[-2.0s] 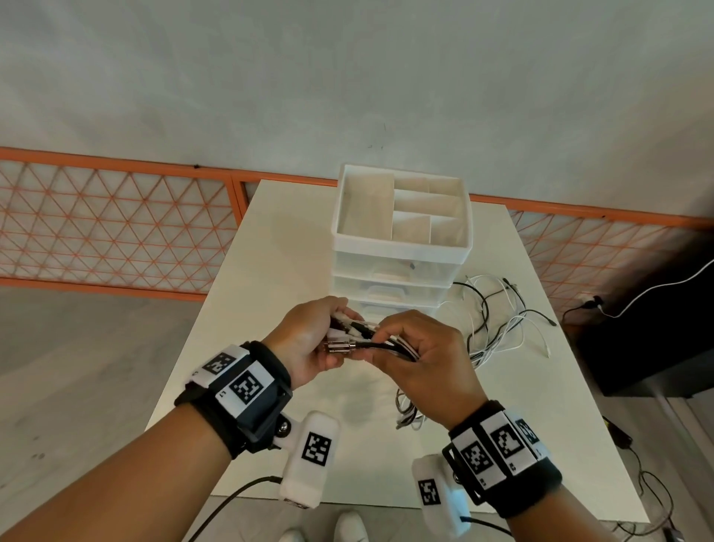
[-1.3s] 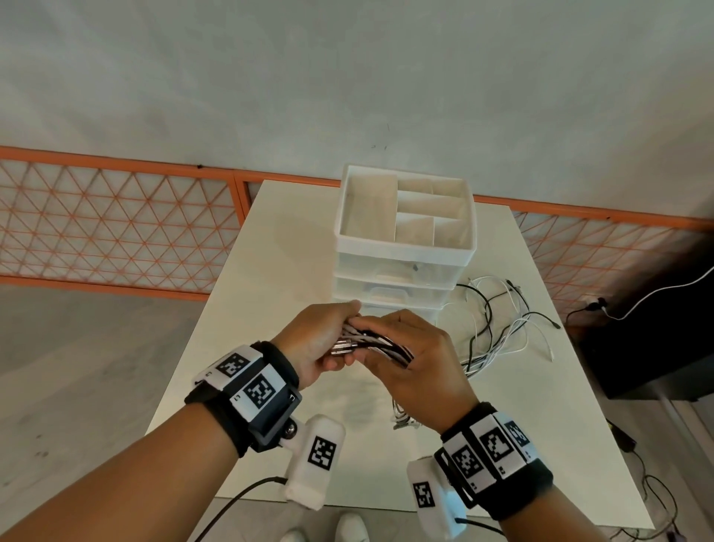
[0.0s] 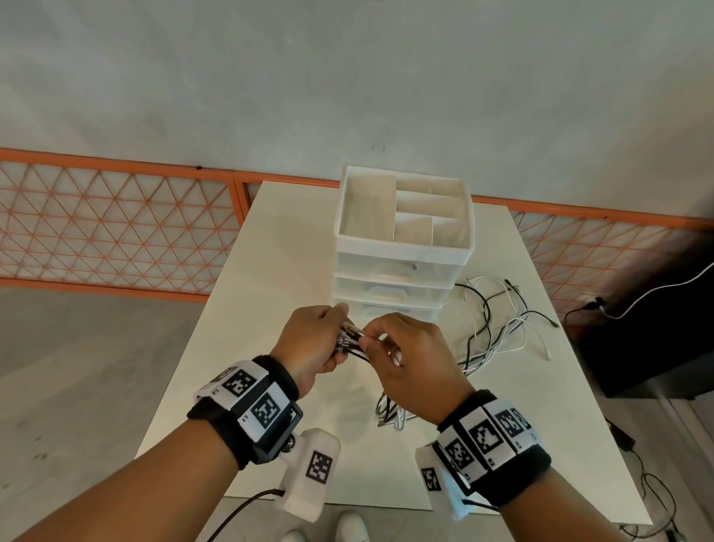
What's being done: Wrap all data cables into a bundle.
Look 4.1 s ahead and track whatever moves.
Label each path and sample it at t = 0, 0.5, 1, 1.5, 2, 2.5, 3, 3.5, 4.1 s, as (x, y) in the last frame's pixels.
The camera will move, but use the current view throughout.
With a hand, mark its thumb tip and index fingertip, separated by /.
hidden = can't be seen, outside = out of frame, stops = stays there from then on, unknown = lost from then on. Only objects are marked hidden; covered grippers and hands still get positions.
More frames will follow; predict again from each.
black and white data cables: (359, 344) (352, 335) (359, 320) (357, 320) (365, 322) (366, 331) (398, 305) (394, 311) (398, 265)
left hand: (344, 306)/(352, 330) (345, 298)/(360, 313) (337, 289)/(347, 306) (334, 271)/(360, 301) (339, 289)/(342, 308) (341, 278)/(338, 307) (403, 266)/(374, 330) (392, 293)/(368, 330) (360, 238)/(351, 281)
right hand: (365, 338)/(368, 343) (361, 321)/(360, 327) (337, 323)/(351, 304) (350, 317)/(339, 290) (347, 328)/(359, 332) (361, 330)/(391, 347) (369, 315)/(377, 320) (402, 301)/(387, 304) (450, 261)/(445, 294)

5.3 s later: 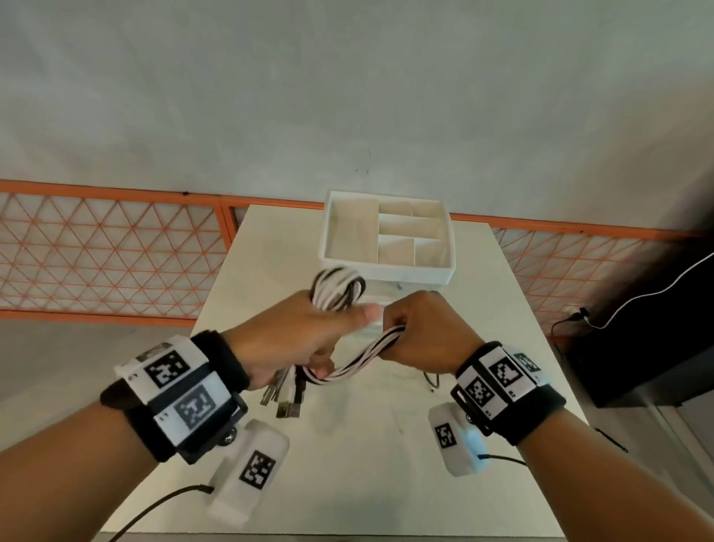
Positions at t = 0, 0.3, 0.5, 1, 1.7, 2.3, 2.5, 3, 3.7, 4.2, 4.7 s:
black and white data cables: (332, 330) (340, 333) (344, 299) (321, 299) (318, 301) (356, 350) (352, 350) (325, 314) (318, 304) (309, 300) (282, 283)
left hand: (382, 309)/(353, 332) (368, 353)/(347, 360) (359, 312)/(345, 323) (342, 237)/(350, 286) (356, 285)/(355, 290) (391, 383)/(363, 383) (384, 371)/(355, 375) (347, 311)/(348, 323) (356, 271)/(359, 287) (342, 274)/(341, 277) (316, 258)/(314, 262)
right hand: (385, 349)/(401, 348) (383, 322)/(378, 315) (371, 306)/(379, 302) (368, 290)/(350, 276) (336, 320)/(325, 310) (380, 340)/(391, 343) (393, 327)/(385, 326) (393, 310)/(407, 327) (351, 328)/(341, 297) (339, 346)/(360, 310) (367, 345)/(367, 371)

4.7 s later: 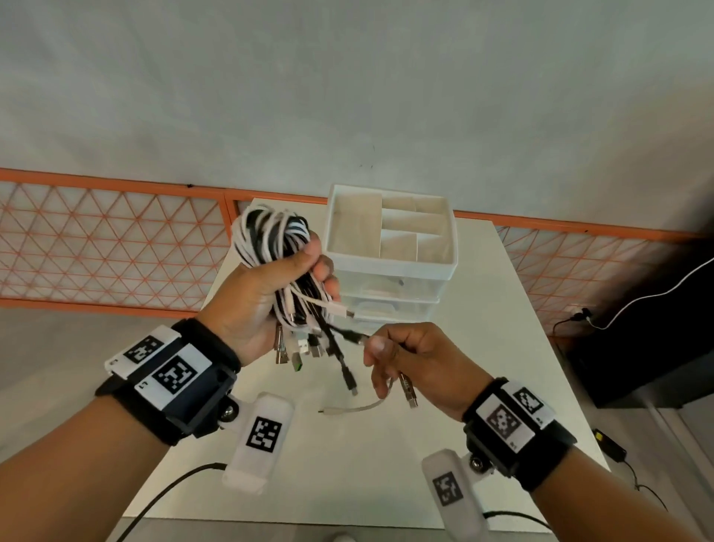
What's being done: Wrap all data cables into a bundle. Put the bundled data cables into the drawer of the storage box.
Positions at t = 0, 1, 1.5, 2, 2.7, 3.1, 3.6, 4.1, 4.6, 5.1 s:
black and white data cables: (284, 274) (330, 313) (343, 320) (328, 316) (337, 313) (326, 305) (328, 297) (351, 306) (352, 318) (349, 322)
left hand: (319, 250)/(316, 254) (352, 306)/(360, 307) (369, 272)/(392, 304) (357, 298)/(358, 311) (368, 278)/(384, 290) (348, 296)/(364, 294) (345, 289)/(361, 277) (375, 320)/(386, 321) (362, 311)/(349, 307) (352, 319)/(349, 315)
right hand: (368, 338)/(367, 364) (382, 286)/(375, 271) (371, 289)/(357, 299) (391, 274)/(392, 234) (367, 298)/(357, 304) (365, 302)/(368, 263) (355, 312)/(365, 253) (339, 353)/(347, 272) (347, 355)/(352, 298) (348, 360)/(343, 303)

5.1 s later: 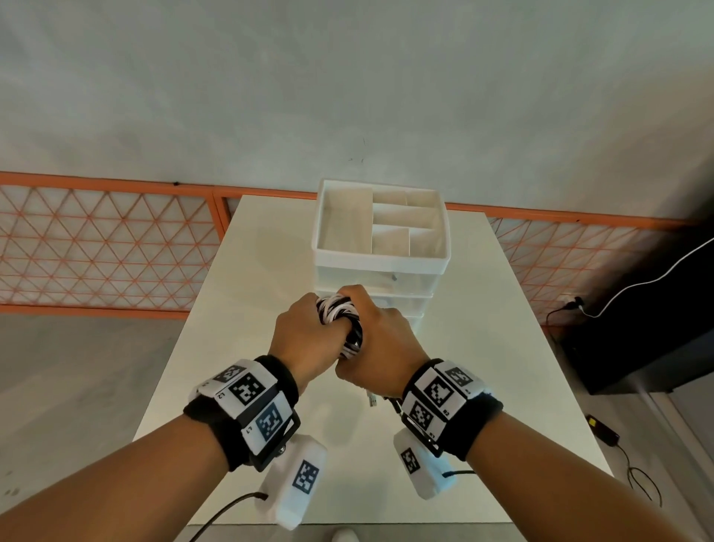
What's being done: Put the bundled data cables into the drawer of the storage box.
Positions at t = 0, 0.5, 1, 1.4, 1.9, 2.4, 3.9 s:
black and white data cables: (341, 321) (351, 319) (388, 320) (402, 330) (393, 297) (355, 324) (369, 303)
clear plastic drawer: (373, 318) (373, 318) (373, 318) (377, 303) (356, 314) (356, 314) (370, 293)
left hand: (345, 317)/(341, 314) (355, 322)/(351, 311) (361, 316)/(361, 315) (374, 297)/(371, 301) (367, 341)/(362, 357) (351, 306)/(361, 297) (363, 327)/(345, 298)
right hand: (342, 359)/(335, 302) (356, 348)/(347, 296) (395, 349)/(388, 304) (406, 359)/(401, 313) (402, 328)/(390, 276) (374, 333)/(347, 315) (386, 322)/(386, 326)

